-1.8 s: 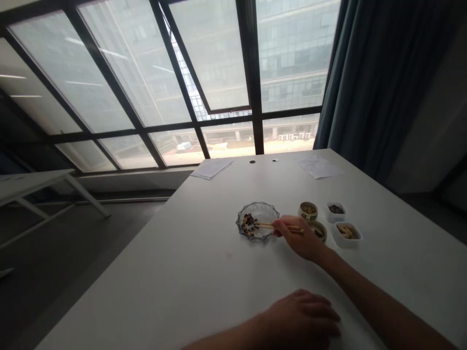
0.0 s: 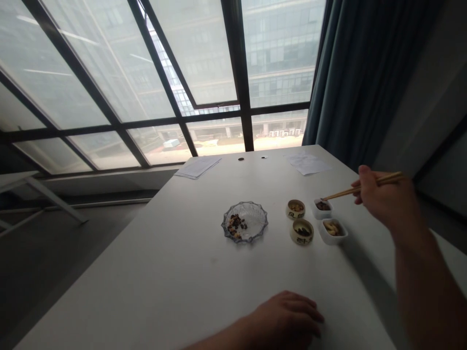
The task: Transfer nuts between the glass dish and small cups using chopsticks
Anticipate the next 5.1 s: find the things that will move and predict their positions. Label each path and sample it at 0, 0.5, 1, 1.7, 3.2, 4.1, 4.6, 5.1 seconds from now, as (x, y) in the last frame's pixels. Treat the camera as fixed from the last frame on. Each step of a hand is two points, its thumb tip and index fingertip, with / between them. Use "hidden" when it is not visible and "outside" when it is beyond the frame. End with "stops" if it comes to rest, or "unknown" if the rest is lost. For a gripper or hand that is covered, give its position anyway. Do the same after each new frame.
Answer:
pair of wooden chopsticks: (363, 187) (356, 189) (348, 186) (267, 223) (354, 200) (339, 206) (342, 205) (357, 211)
right hand: (358, 170)/(353, 186) (349, 173)/(347, 187) (340, 171)/(335, 184) (263, 216)/(268, 231) (338, 183)/(335, 198) (326, 190)/(325, 206) (328, 189)/(326, 203) (340, 193)/(334, 208)

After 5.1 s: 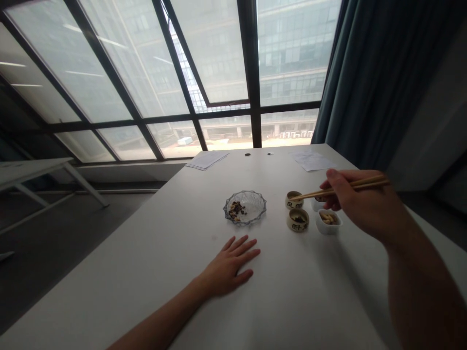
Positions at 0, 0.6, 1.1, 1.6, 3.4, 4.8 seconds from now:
pair of wooden chopsticks: (340, 190) (321, 188) (312, 189) (271, 204) (382, 218) (259, 209)
left hand: (251, 273)/(262, 251) (247, 274)/(258, 254) (245, 274)/(258, 255) (243, 273)/(260, 255) (243, 266)/(260, 254) (243, 272)/(259, 256)
right hand: (324, 172)/(321, 188) (309, 174)/(310, 191) (300, 178)/(303, 196) (266, 195)/(266, 209) (401, 205)/(377, 212) (258, 198)/(256, 210)

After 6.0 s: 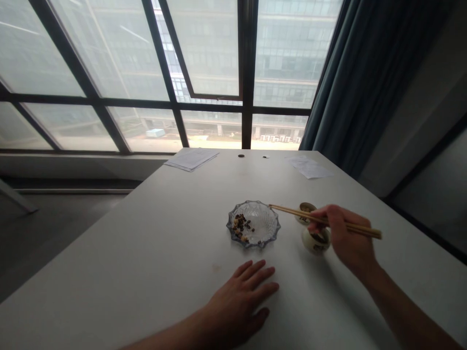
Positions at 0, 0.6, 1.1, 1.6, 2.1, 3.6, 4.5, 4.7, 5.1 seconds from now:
pair of wooden chopsticks: (325, 221) (393, 210) (378, 217) (379, 225) (329, 217) (288, 233) (304, 225) (366, 212) (392, 225)
small tan nut: (271, 206) (324, 211) hidden hidden hidden hidden hidden hidden hidden
small black nut: hidden hidden hidden hidden hidden (251, 228) (256, 215) (290, 201) hidden
right hand: (325, 206)/(313, 216) (383, 187)/(374, 204) (365, 196)/(363, 212) (360, 211)/(360, 219) (325, 205)/(317, 215) (286, 224)/(279, 231) (302, 214)/(295, 221) (359, 195)/(348, 203) (371, 212)/(371, 220)

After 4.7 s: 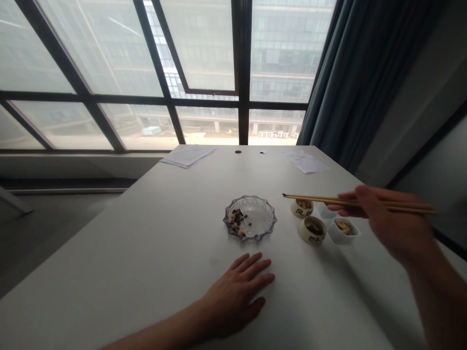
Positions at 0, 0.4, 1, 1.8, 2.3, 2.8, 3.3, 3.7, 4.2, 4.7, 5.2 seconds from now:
pair of wooden chopsticks: (358, 202) (382, 215) (301, 220) (279, 223) (314, 206) (397, 213) (377, 216) (362, 220) (369, 213) (281, 220) (268, 213)
small black nut: hidden hidden hidden (245, 216) (261, 200) hidden hidden hidden hidden hidden hidden
right hand: (350, 186)/(340, 194) (363, 203)/(363, 210) (297, 212)/(288, 217) (278, 216)/(272, 222) (314, 194)/(306, 201) (379, 197)/(377, 206) (360, 205)/(358, 211) (344, 215)/(344, 221) (350, 203)/(349, 210) (280, 210)/(275, 218) (263, 205)/(261, 216)

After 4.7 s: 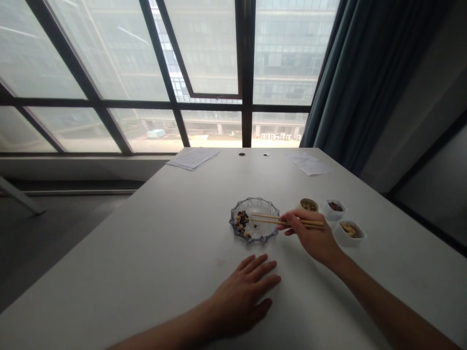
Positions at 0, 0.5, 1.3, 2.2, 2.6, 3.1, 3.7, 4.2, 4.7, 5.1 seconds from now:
pair of wooden chopsticks: (287, 222) (274, 215) (410, 212) (396, 211) (305, 213) (268, 220) (269, 221) (306, 214) (370, 214) (363, 214)
small reddish nut: hidden (243, 214) (334, 190) hidden hidden hidden hidden hidden hidden hidden
small tan nut: hidden hidden hidden hidden hidden hidden (241, 218) (260, 200) (314, 200) hidden
right hand: (286, 212)/(281, 219) (270, 207)/(267, 218) (409, 197)/(398, 205) (399, 197)/(386, 204) (303, 203)/(295, 211) (263, 216)/(260, 224) (264, 215)/(260, 223) (301, 205)/(294, 208) (368, 202)/(360, 207) (361, 202)/(351, 206)

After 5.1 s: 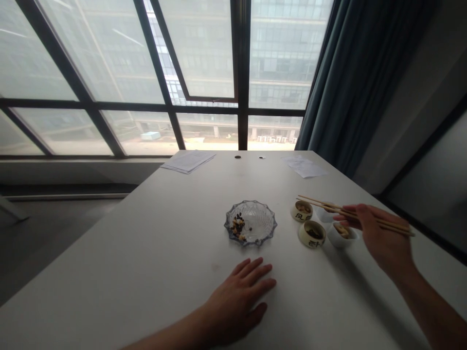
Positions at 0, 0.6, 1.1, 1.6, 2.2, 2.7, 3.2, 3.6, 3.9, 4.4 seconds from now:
pair of wooden chopsticks: (355, 215) (266, 225) (271, 226) (360, 214) (358, 217) (288, 223) (266, 222) (264, 225) (299, 219) (399, 221)
small tan nut: hidden hidden (235, 221) (301, 194) hidden hidden hidden hidden hidden hidden
small reddish nut: hidden hidden hidden hidden hidden hidden hidden (234, 221) (253, 203) (334, 200)
left hand: (259, 308)/(278, 286) (260, 313)/(278, 287) (261, 314)/(277, 286) (258, 311)/(278, 286) (258, 309)/(278, 286) (260, 311)/(278, 287) (267, 314)/(277, 287) (264, 313)/(278, 286) (260, 311)/(278, 286) unknown
right hand: (352, 204)/(343, 208) (263, 217)/(260, 225) (269, 217)/(264, 223) (359, 202)/(350, 207) (357, 206)/(350, 211) (287, 214)/(282, 220) (264, 214)/(260, 221) (261, 217)/(259, 226) (299, 207)/(292, 213) (407, 208)/(394, 217)

